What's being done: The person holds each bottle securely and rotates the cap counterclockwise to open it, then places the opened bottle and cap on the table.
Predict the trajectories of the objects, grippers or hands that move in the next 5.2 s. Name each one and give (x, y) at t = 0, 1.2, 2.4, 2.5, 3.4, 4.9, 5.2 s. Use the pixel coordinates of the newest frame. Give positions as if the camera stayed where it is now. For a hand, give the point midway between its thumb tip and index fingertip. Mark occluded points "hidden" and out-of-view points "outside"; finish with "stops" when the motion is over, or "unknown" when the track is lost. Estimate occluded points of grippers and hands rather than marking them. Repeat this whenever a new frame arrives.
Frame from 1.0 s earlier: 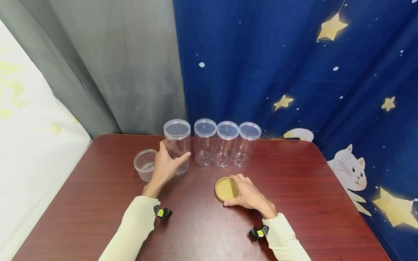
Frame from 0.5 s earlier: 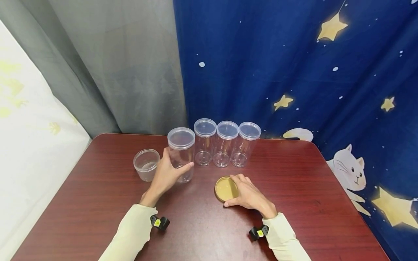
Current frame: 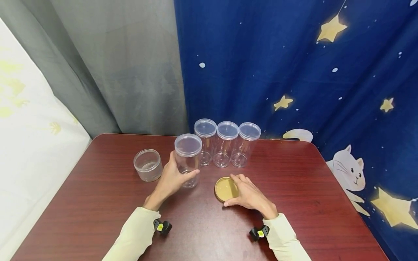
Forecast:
tall clear plastic jar: (189, 162) (200, 169) (208, 174) (208, 175) (207, 174) (205, 182) (205, 180)
clear plastic screw lid: (188, 144) (200, 151) (210, 157) (210, 157) (209, 157) (207, 164) (207, 162)
left hand: (186, 162) (197, 169) (205, 174) (205, 174) (203, 170) (206, 175) (206, 175)
right hand: (224, 190) (210, 162) (204, 157) (203, 158) (201, 157) (201, 165) (206, 160)

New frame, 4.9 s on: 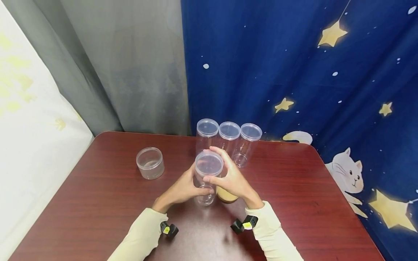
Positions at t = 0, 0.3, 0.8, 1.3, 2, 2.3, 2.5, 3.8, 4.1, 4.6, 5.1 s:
right hand: (203, 164) (208, 158) (205, 163) (203, 164) (206, 167) (206, 163) (210, 158) (203, 162) (203, 163) (202, 165) (206, 160)

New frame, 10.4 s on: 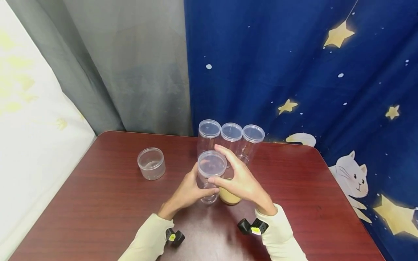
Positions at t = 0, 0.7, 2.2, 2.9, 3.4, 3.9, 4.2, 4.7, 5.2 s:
right hand: (208, 164) (204, 167) (205, 174) (206, 165) (203, 168) (204, 168) (205, 168) (206, 170) (208, 166)

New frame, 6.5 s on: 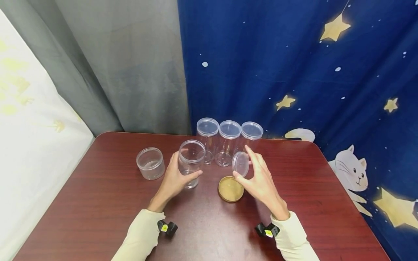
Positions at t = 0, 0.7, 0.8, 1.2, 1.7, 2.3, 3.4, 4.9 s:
tall clear plastic jar: (191, 165) (186, 156) (186, 156) (182, 154) (178, 152) (172, 151) (168, 149) (169, 148)
clear plastic screw lid: (240, 164) (254, 169) (255, 170) (255, 172) (254, 177) (250, 181) stops
left hand: (190, 161) (185, 153) (185, 153) (180, 151) (175, 151) (169, 149) (164, 145) (198, 142)
right hand: (236, 160) (249, 167) (250, 169) (251, 172) (251, 178) (248, 182) (246, 184) (245, 185)

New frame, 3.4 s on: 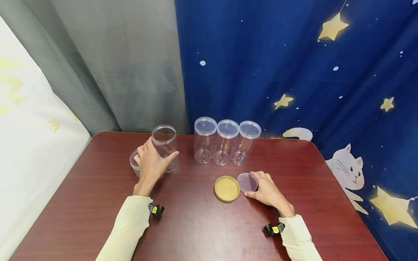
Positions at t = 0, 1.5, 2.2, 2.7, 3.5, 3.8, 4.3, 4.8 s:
tall clear plastic jar with lid: (204, 140) (204, 140) (205, 140) (205, 139) (199, 140) (200, 145) (203, 152) (202, 158)
left hand: (161, 144) (196, 142) (200, 135) (202, 135) (195, 136) (196, 141) (200, 149) (201, 154)
right hand: (244, 183) (243, 184) (244, 184) (244, 184) (244, 183) (244, 183) (246, 182) (243, 162)

